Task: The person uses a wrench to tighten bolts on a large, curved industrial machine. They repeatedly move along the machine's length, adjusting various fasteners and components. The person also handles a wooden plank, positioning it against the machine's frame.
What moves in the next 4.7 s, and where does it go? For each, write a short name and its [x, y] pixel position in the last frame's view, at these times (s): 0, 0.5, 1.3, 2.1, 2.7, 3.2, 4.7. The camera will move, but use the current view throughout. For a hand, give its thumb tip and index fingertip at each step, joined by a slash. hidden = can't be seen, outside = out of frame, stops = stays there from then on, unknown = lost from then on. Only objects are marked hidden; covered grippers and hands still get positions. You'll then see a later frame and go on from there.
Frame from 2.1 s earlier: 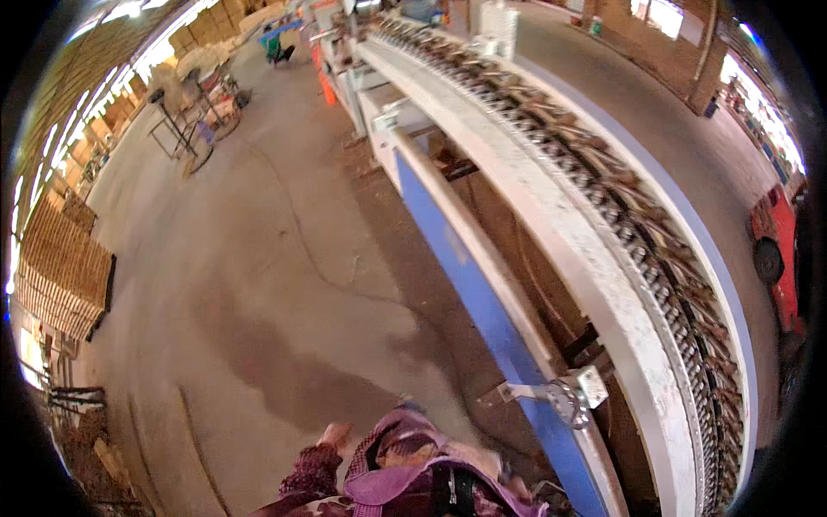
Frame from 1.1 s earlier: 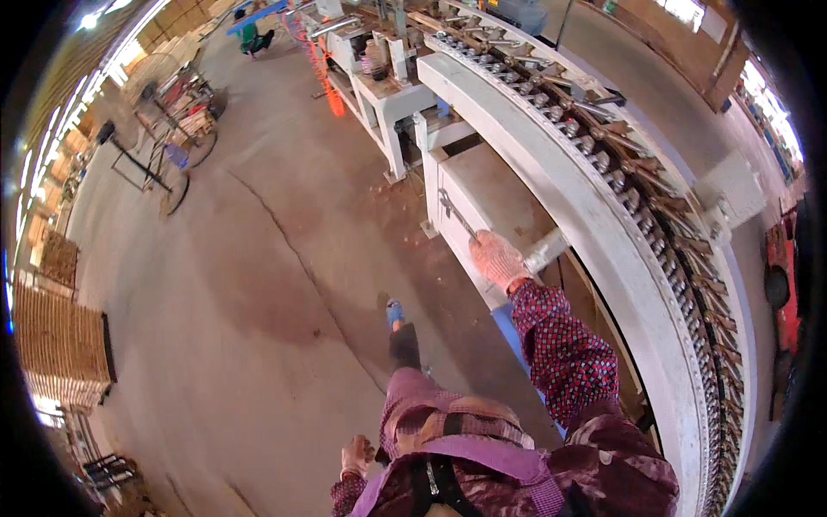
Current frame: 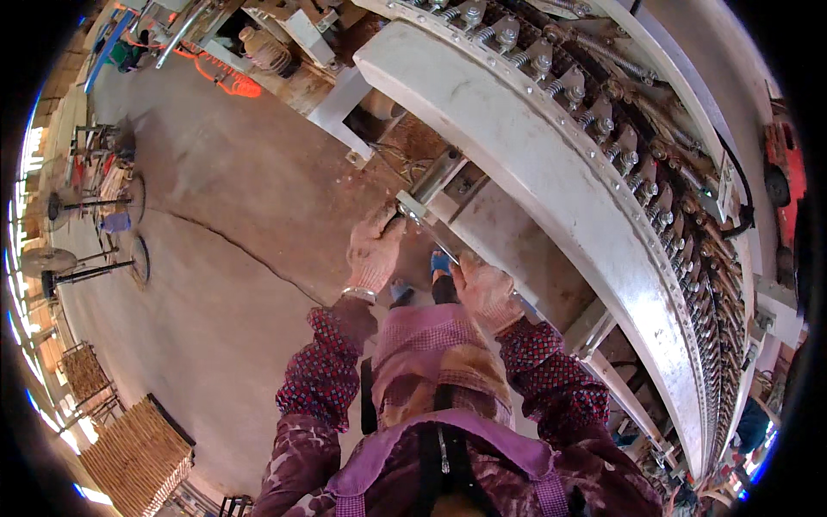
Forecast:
silver open-end wrench: [433, 237] [443, 240] [444, 237] [478, 251] [483, 272] [471, 283] [454, 269]
left hand: [399, 223]/[396, 206] [403, 225]/[401, 213] [408, 225]/[407, 207] [418, 226]/[400, 215] [368, 229]/[398, 240] [383, 237]/[399, 241] [402, 248]/[395, 234]
right hand: [454, 267]/[463, 257] [458, 267]/[467, 263] [456, 268]/[468, 262] [478, 295]/[483, 303] [472, 308]/[465, 318] [455, 317]/[448, 325] [441, 304]/[447, 303]

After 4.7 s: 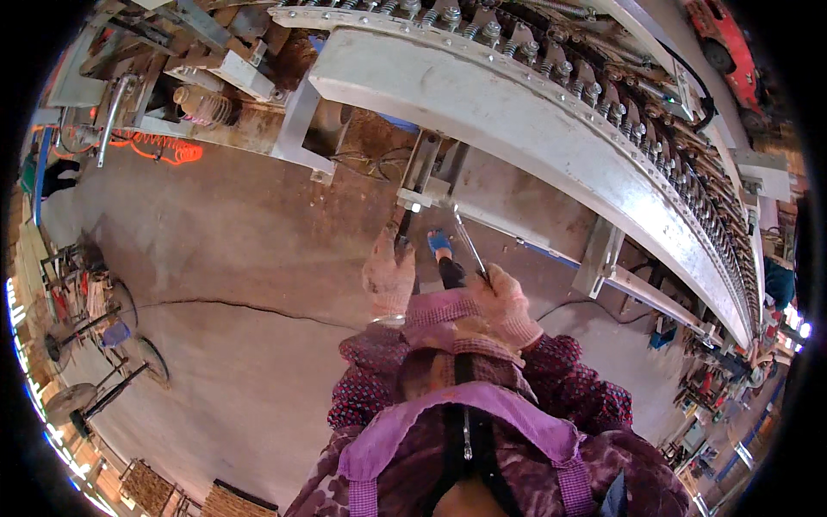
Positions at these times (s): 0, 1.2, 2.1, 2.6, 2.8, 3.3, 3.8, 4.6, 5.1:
silver open-end wrench: [469, 243] [467, 245] [472, 239] [487, 237] [497, 239] [487, 240] [479, 251] [473, 257] [475, 248]
left hand: [413, 242]/[399, 232] [410, 205]/[406, 215] [386, 214]/[369, 207] [368, 215]/[340, 197] [317, 239]/[325, 230] [413, 246]/[396, 233] [399, 243]/[396, 237] [418, 244]/[394, 227] [408, 244]/[401, 231]
right hand: [471, 280]/[475, 277] [478, 274]/[481, 277] [476, 264]/[470, 274] [486, 266]/[480, 274] [494, 268]/[487, 277] [488, 272]/[483, 281] [487, 281]/[483, 288] [479, 289]/[478, 293] [476, 277]/[474, 283]

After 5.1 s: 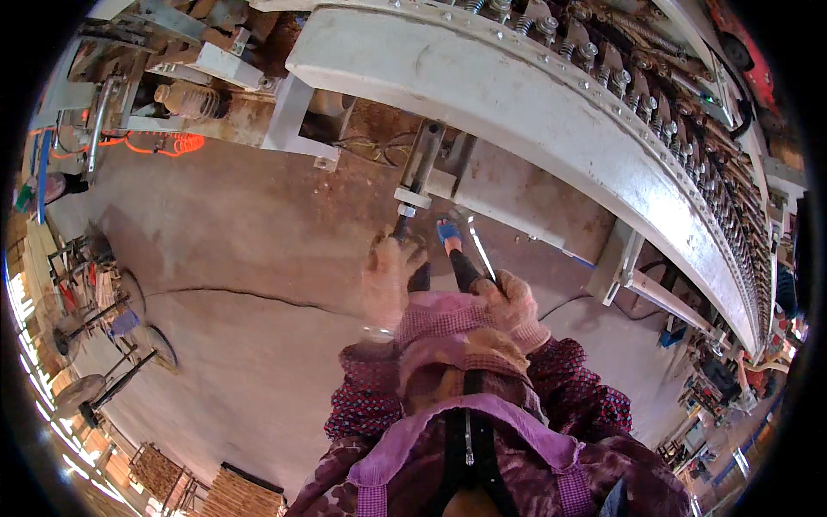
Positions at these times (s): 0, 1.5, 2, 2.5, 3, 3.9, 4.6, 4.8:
silver open-end wrench: [481, 251] [455, 188] [457, 187] [492, 224] [485, 237] [482, 239] stops
left hand: [406, 247]/[399, 230] [396, 237]/[407, 228] [391, 236]/[405, 228] [379, 234]/[415, 230] [397, 239]/[415, 232] [400, 239]/[411, 234] [418, 246]/[409, 228] [406, 242]/[411, 233]
right hand: [481, 283]/[478, 289] [430, 215]/[421, 231] [439, 214]/[426, 227] [471, 245]/[459, 264] [465, 267]/[457, 281] [462, 271]/[455, 283] [458, 276]/[450, 288] [457, 268]/[446, 276]

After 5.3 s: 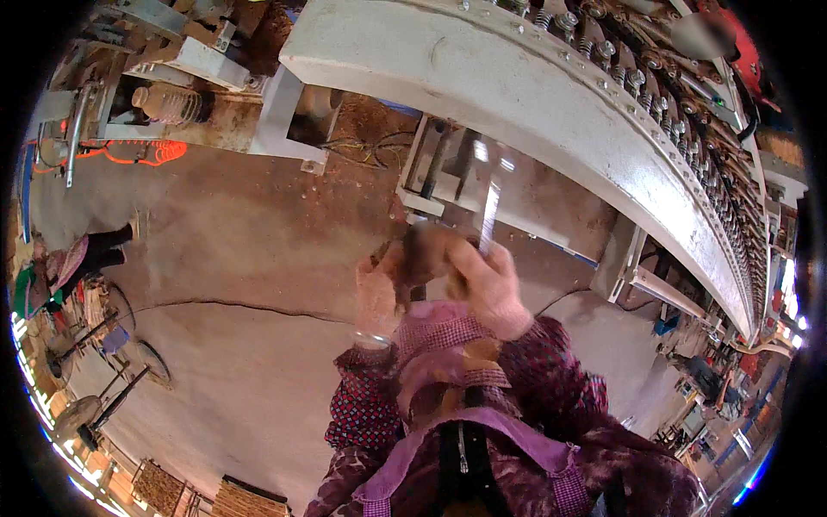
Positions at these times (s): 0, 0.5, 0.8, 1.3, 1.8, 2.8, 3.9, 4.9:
silver open-end wrench: [490, 209] [496, 207] [495, 225] [492, 238] [489, 241] [483, 243] [499, 230] [485, 237]
left hand: [405, 254]/[404, 245] [409, 248]/[409, 236] [408, 249]/[406, 235] [399, 245]/[417, 239] [424, 246]/[406, 233] [429, 245]/[402, 227] [415, 243]/[406, 228] [424, 245]/[407, 233]
right hand: [458, 243]/[445, 258] [472, 234]/[456, 249] [473, 250]/[460, 261] [470, 269]/[460, 283] [468, 273]/[461, 287] [466, 277]/[455, 287] [476, 261]/[459, 270] [466, 272]/[450, 273]

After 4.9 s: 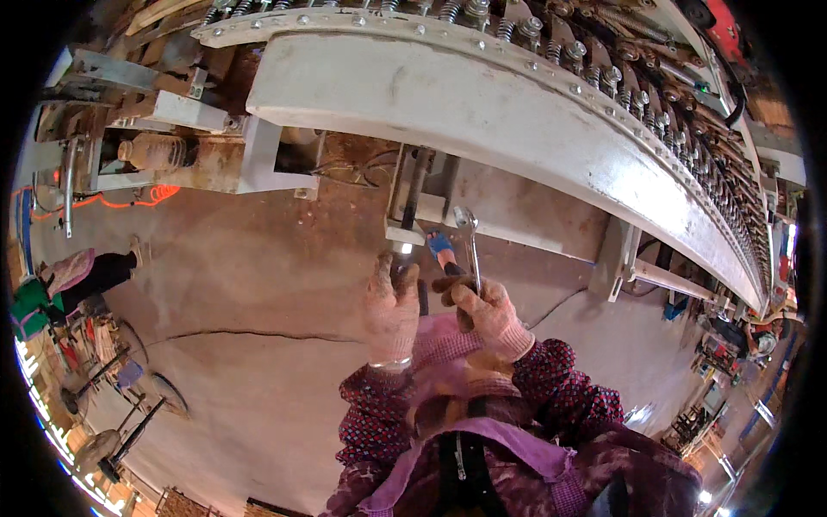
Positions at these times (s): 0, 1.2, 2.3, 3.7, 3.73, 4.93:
silver open-end wrench: [473, 256] [474, 257] [445, 215] [475, 232] [475, 230] [471, 206]
left hand: [413, 271]/[397, 260] [402, 266]/[395, 255] [396, 274]/[397, 261] [398, 275]/[390, 267] [397, 275]/[390, 269] [422, 238]/[411, 223]
right hand: [457, 293]/[443, 294] [459, 291]/[450, 295] [429, 254]/[419, 266] [447, 267]/[431, 276] [446, 266]/[431, 276] [445, 237]/[439, 241]

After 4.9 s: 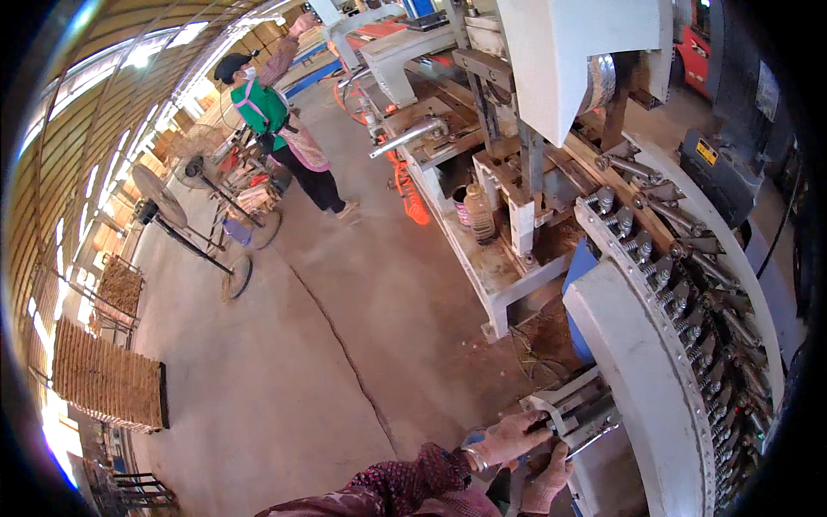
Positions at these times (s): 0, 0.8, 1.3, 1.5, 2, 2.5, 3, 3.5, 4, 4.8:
silver open-end wrench: [588, 441] [584, 434] [594, 445] [586, 429] [435, 268] [378, 148] [367, 147] [330, 253] [436, 483] [565, 439]
left hand: [547, 433]/[547, 420] [536, 430]/[542, 417] [482, 363]/[478, 357] [357, 200]/[366, 191] [308, 70]/[309, 69] [334, 37]/[331, 34] [334, 22]/[327, 17] [349, 132]/[367, 134] [459, 371]/[468, 384] [522, 435]/[520, 431]
right hand: [559, 444]/[551, 444] [560, 439]/[547, 436] [557, 455]/[555, 450] [540, 456]/[550, 438] [406, 281]/[409, 284] [355, 161]/[363, 163] [343, 156]/[350, 158] [313, 237]/[325, 233] [428, 452]/[437, 437] [541, 442]/[532, 436]

